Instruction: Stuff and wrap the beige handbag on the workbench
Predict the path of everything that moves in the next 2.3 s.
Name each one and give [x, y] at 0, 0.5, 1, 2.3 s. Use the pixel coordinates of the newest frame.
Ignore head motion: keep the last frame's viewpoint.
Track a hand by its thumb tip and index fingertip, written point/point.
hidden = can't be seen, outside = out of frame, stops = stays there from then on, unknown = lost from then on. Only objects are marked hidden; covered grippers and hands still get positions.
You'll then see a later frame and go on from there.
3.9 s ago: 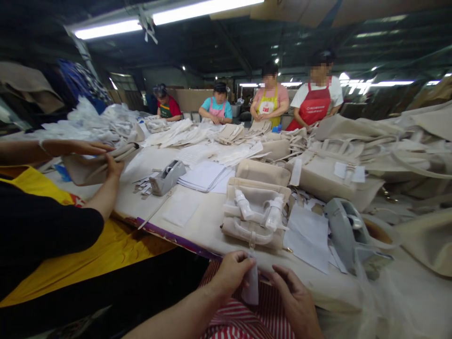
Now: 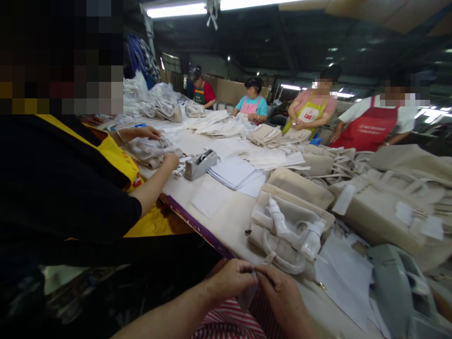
small white wrapping paper: [248, 293] [249, 285] [248, 285] [251, 259]
left hand: [258, 282]/[263, 282] [258, 268]/[258, 284] [256, 266]/[254, 257] [254, 278]/[248, 241]
right hand: [258, 274]/[250, 269] [262, 277]/[257, 257] [261, 277]/[255, 259] [256, 270]/[251, 268]

